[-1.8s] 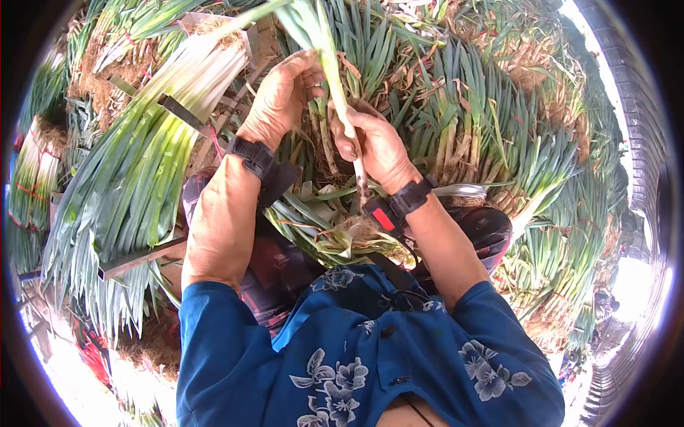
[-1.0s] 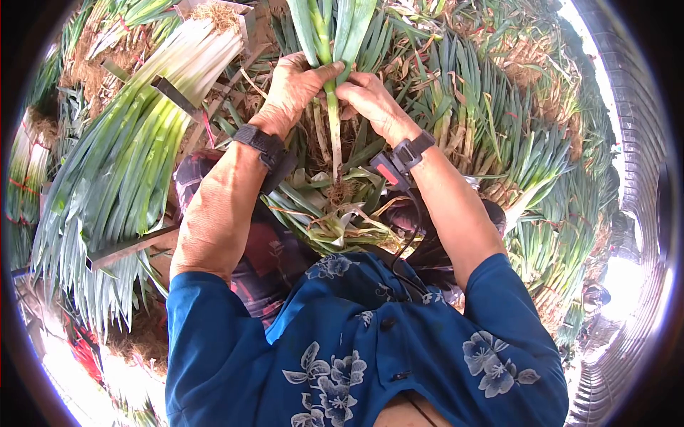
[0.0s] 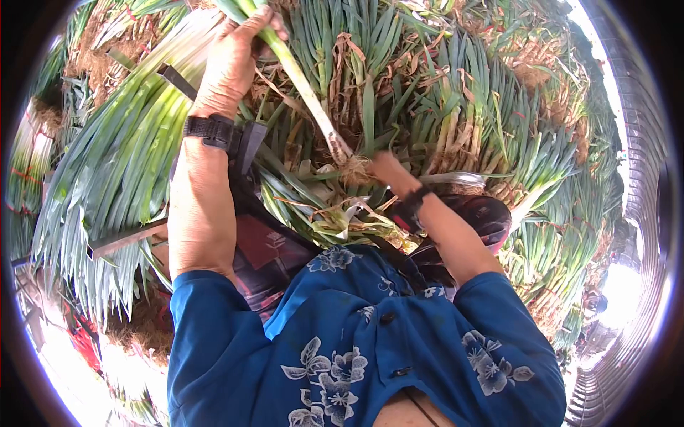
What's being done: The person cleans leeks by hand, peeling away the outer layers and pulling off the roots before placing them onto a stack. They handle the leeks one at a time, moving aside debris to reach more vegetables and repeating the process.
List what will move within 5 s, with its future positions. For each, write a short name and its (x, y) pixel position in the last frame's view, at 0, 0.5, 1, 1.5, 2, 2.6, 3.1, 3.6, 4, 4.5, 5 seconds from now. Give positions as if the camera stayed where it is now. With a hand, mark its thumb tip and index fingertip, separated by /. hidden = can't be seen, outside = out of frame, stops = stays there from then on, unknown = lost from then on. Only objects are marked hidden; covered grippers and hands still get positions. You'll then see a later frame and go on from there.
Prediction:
slender leek with white stalk: (286, 59) (332, 91) (332, 94) (337, 97) (335, 100) (334, 101) (315, 86) (230, 61) (244, 61) (213, 68) (235, 71)
left hand: (268, 10)/(279, 12) (325, 56)/(329, 46) (342, 67)/(339, 43) (346, 67)/(338, 49) (347, 75)/(335, 62) (346, 79)/(337, 68) (329, 54)/(317, 54) (207, 10)/(213, 13) (200, 16)/(214, 18) (168, 38)/(172, 44) (212, 17)/(213, 30)
right hand: (369, 176)/(370, 174) (338, 98)/(336, 93) (341, 111)/(339, 107) (348, 112)/(346, 110) (343, 118)/(350, 116) (341, 113)/(345, 110) (350, 109)/(356, 106) (381, 208)/(377, 201) (305, 134)/(290, 132) (421, 221)/(409, 196) (354, 132)/(353, 133)

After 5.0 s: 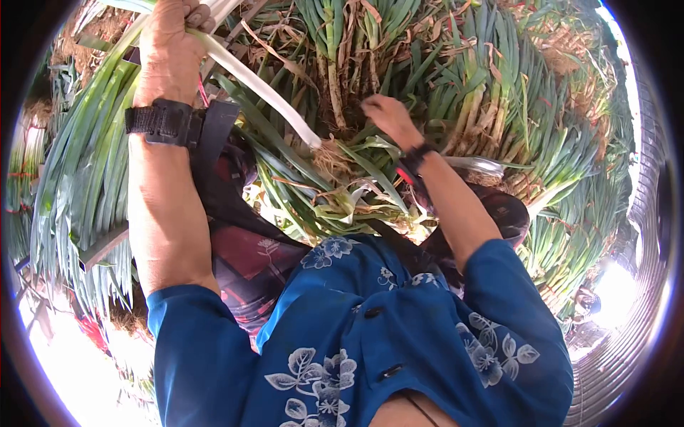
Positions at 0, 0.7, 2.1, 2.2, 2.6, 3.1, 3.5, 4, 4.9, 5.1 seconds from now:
slender leek with white stalk: (212, 46) (252, 42) (257, 58) (239, 59) (280, 50) (289, 57) (284, 77) (202, 54) (266, 62) (268, 70)
thick leek with speckled stalk: (372, 48) (352, 38) (305, 27) (292, 22) (333, 42) (341, 57) (339, 60) (253, 9) (344, 40) (340, 52)
left hand: outside/(179, 0) outside outside outside (339, 14)/(329, 9) (350, 34)/(351, 8) (339, 31)/(338, 15) outside outside outside
right hand: (365, 108)/(365, 108) (352, 90)/(356, 96) (371, 133)/(367, 130) (373, 170)/(376, 167) (361, 45)/(348, 45) (350, 59)/(337, 59) (373, 78)/(369, 77) (386, 184)/(385, 179) (357, 62)/(317, 66) (354, 59)/(326, 59)

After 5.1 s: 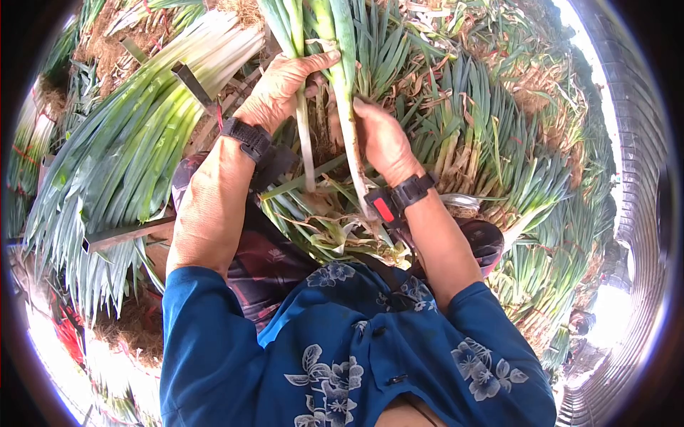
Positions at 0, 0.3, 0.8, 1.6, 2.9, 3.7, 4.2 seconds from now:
slender leek with white stalk: (300, 101) (301, 99) (301, 105) (230, 85) (304, 92) (302, 83) (292, 77)
thick leek with speckled stalk: (344, 98) (342, 100) (339, 103) (270, 65) (329, 73) (375, 41) (358, 67)
left hand: (338, 57)/(333, 56) (348, 66)/(344, 56) (351, 69)/(348, 59) (228, 25)/(219, 23) (316, 48)/(320, 35) (324, 94)/(331, 84) (314, 33)/(326, 39)
right hand: (357, 100)/(338, 100) (352, 86)/(344, 91) (350, 94)/(336, 93) (399, 178)/(397, 183) (335, 121)/(334, 132) (396, 49)/(372, 63) (357, 107)/(336, 122)

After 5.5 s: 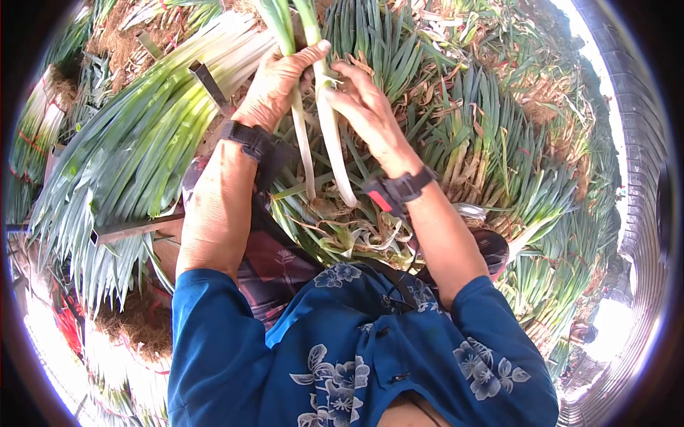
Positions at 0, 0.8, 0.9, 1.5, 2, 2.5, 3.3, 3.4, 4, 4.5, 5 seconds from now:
slender leek with white stalk: (295, 94) (238, 79) (223, 76) (271, 63) (295, 75) (187, 143) (102, 168) (107, 160) (120, 48) (175, 51) (160, 56)
thick leek with speckled stalk: (324, 91) (273, 65) (245, 65) (289, 59) (329, 64) (220, 94) (106, 138) (110, 131) (122, 36) (175, 28) (175, 28)
left hand: (326, 47)/(316, 54) (231, 26)/(230, 30) (209, 25)/(210, 30) (250, 23)/(282, 24) (268, 17)/(308, 14) (49, 143)/(76, 78) (127, 153)/(108, 109) (134, 145)/(124, 107) (124, 56)/(119, 41) (185, 51)/(173, 49) (163, 58)/(159, 49)
right hand: (332, 95)/(337, 71) (429, 150)/(426, 155) (420, 181)/(422, 181) (322, 140)/(310, 141) (387, 196)/(374, 200) (346, 190)/(339, 190) (169, 115)/(188, 108) (168, 111)/(187, 106) (353, 100)/(351, 102) (349, 193)/(346, 196) (350, 184)/(347, 186)

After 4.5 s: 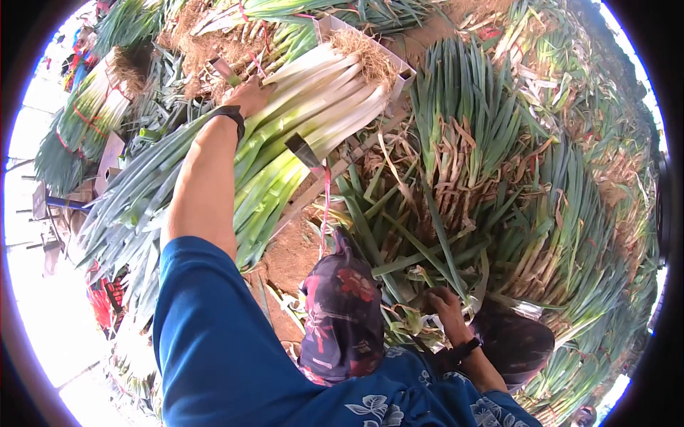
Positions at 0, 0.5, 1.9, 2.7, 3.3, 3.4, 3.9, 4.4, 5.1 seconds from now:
slender leek with white stalk: (262, 85) (244, 94) (245, 100) (314, 72) (557, 409) (549, 426) outside hidden hidden
loose green leek leaf: (442, 237) (442, 237) (442, 237) hidden hidden hidden hidden hidden (420, 206)
left hand: (275, 90)/(259, 81) (248, 100)/(243, 84) (257, 108)/(243, 91) (283, 110)/(279, 81) (539, 426)/(556, 425) (526, 407)/(542, 403) (452, 355)/(464, 339) (518, 377)/(528, 367) (499, 180)/(499, 171)
right hand: (433, 295)/(429, 294) (437, 287)/(433, 286) (421, 284)/(418, 288) (473, 281)/(489, 254) (530, 424)/(540, 417) outside outside (573, 366)/(574, 354) (432, 238)/(438, 228)

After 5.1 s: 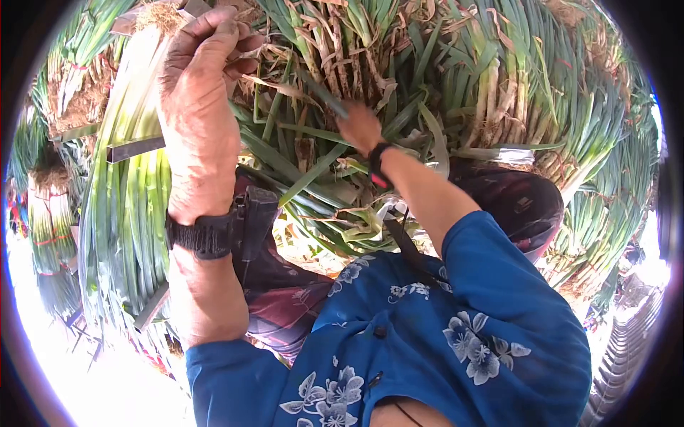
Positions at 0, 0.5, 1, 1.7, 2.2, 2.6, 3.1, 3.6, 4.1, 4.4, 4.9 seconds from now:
leek with brown dry sheath: hidden (321, 45) (316, 24) (444, 38) hidden (519, 398) outside (475, 425) (364, 203) (377, 298) (345, 305)
left hand: (222, 30)/(233, 16) (195, 50)/(212, 35) (193, 47)/(207, 35) (288, 45)/(287, 44) (355, 40)/(349, 44) (379, 48)/(383, 55) (387, 74)/(377, 76) (377, 210)/(363, 194) (308, 15)/(331, 37) (366, 63)/(368, 60) (380, 96)/(375, 83)
right hand: (340, 123)/(343, 108) (333, 101)/(330, 101) (342, 68)/(347, 69) (416, 64)/(401, 65) (411, 217)/(411, 203) (441, 247)/(452, 231) (433, 263)/(438, 245) (458, 202)/(444, 203) (433, 238)/(433, 213) (398, 116)/(388, 100) (375, 114)/(365, 102)

